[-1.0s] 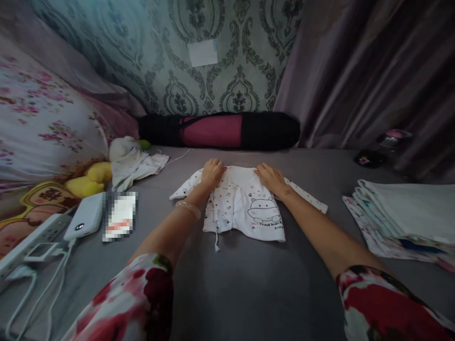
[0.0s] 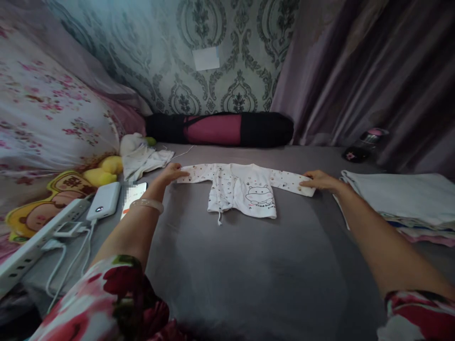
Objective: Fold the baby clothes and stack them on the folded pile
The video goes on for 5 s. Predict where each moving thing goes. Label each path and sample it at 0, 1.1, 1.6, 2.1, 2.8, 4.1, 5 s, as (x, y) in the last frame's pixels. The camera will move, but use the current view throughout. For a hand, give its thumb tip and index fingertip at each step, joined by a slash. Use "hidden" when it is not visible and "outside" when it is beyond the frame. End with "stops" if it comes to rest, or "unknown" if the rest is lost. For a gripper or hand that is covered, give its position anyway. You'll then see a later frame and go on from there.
left hand: (190, 173)/(185, 171) (213, 201)/(209, 206) (205, 205)/(204, 205) (230, 204)/(236, 199) (234, 207)/(233, 198) (236, 201)/(237, 195) (207, 195)/(203, 195)
right hand: (300, 184)/(299, 183) (234, 182)/(235, 178) (239, 174)/(238, 173) (238, 201)/(239, 198) (249, 191)/(247, 194) (238, 176)/(236, 169) (246, 201)/(247, 190)

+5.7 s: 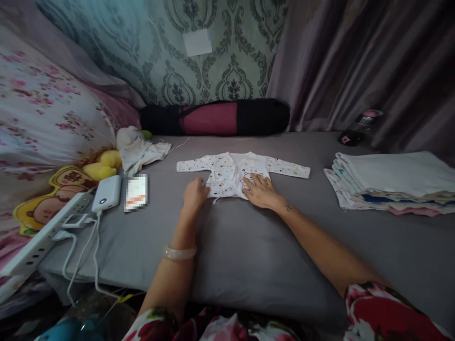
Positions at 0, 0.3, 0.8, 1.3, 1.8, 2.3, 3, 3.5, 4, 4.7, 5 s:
left hand: (208, 186)/(204, 182) (243, 185)/(240, 176) (242, 189)/(239, 178) (248, 191)/(247, 181) (254, 177)/(248, 178) (259, 165)/(257, 163) (269, 170)/(266, 158) (255, 166)/(255, 159) (205, 162)/(204, 159) (188, 165)/(182, 164) (186, 165)/(178, 168)
right hand: (244, 189)/(244, 179) (241, 169)/(244, 162) (242, 162)/(246, 156) (256, 164)/(263, 159) (287, 158)/(289, 153) (305, 169)/(309, 169) (300, 140)/(295, 142) (268, 146)/(265, 147) unknown

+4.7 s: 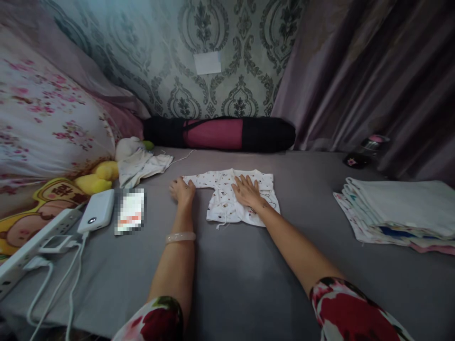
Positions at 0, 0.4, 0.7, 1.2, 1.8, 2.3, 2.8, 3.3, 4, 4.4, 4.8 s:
left hand: (189, 181)/(183, 179) (187, 181)/(179, 183) (186, 182)/(182, 183) (186, 167)/(187, 166) (220, 164)/(222, 165) (228, 166)/(238, 166) (228, 184)/(228, 175) (236, 187)/(233, 178) (241, 218)/(242, 202) (224, 227)/(225, 211) (209, 224)/(218, 224)
right hand: (233, 185)/(235, 178) (225, 181)/(227, 172) (224, 182)/(226, 175) (213, 182)/(214, 175) (259, 174)/(247, 175) (257, 174)/(245, 174) (253, 182)/(253, 170) (240, 187)/(239, 179) (248, 214)/(243, 200) (266, 230)/(259, 216) (281, 228)/(270, 228)

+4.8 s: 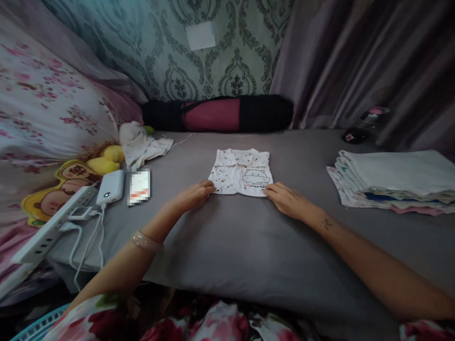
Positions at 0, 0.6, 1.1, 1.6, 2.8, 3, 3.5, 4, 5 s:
white dotted baby top with hippo print: (240, 172) (242, 166) (242, 159) (244, 160) (243, 160) (243, 160) (242, 161) (244, 155) (242, 184)
left hand: (209, 195)/(217, 195) (217, 176)/(219, 173) (221, 153)/(221, 154) (221, 152)/(221, 151) (234, 157)/(232, 151) (232, 155)/(230, 150) (225, 152)/(226, 151) (219, 146)/(221, 140) (223, 182)/(227, 177)
right hand: (273, 197)/(263, 198) (266, 180)/(260, 177) (265, 156)/(260, 150) (267, 153)/(267, 151) (252, 158)/(253, 151) (253, 158)/(254, 151) (261, 153)/(260, 152) (269, 146)/(267, 144) (261, 184)/(252, 180)

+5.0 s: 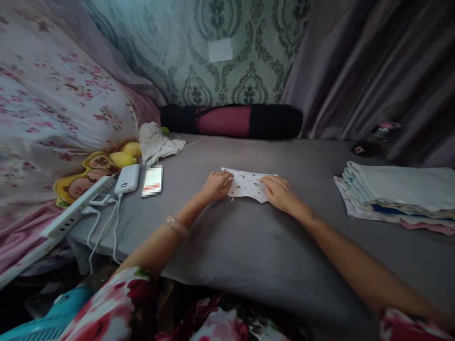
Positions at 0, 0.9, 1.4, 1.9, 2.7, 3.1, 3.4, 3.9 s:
white dotted baby top with hippo print: (249, 186) (246, 185) (248, 185) (249, 184) (425, 176) (417, 185) (393, 179) (393, 179)
left hand: (231, 182)/(235, 178) (235, 181)/(232, 172) (221, 176)/(215, 179) (235, 171)/(228, 173) (389, 165)/(380, 168) (396, 181)/(383, 174) (399, 197)/(398, 186) (258, 177)/(258, 172)
right hand: (267, 187)/(258, 183) (257, 187)/(259, 176) (281, 179)/(284, 189) (280, 188)/(279, 192) outside outside (420, 168)/(425, 169) (412, 157)/(417, 151)

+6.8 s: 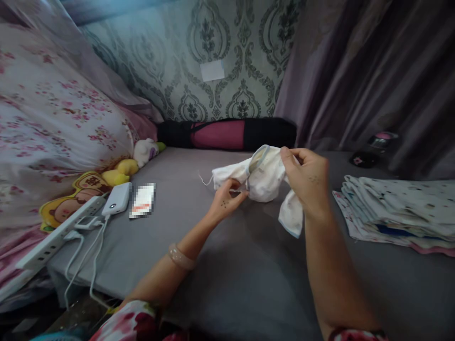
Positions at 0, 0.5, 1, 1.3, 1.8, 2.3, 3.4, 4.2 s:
white baby top with blue trim: (262, 176) (298, 200) (299, 194) (276, 201) (214, 196) (200, 243) (238, 204) hidden
left hand: (248, 194)/(244, 190) (295, 209)/(289, 189) (264, 182)/(263, 183) (227, 168)/(229, 170) (168, 149)/(167, 146) (150, 163)/(158, 162) (226, 172)/(224, 174) unknown
right hand: (283, 148)/(279, 155) (312, 152)/(306, 160) (317, 150)/(312, 159) (294, 165)/(294, 163) (298, 143)/(288, 142) (301, 164)/(290, 159) (254, 175)/(255, 178) unknown

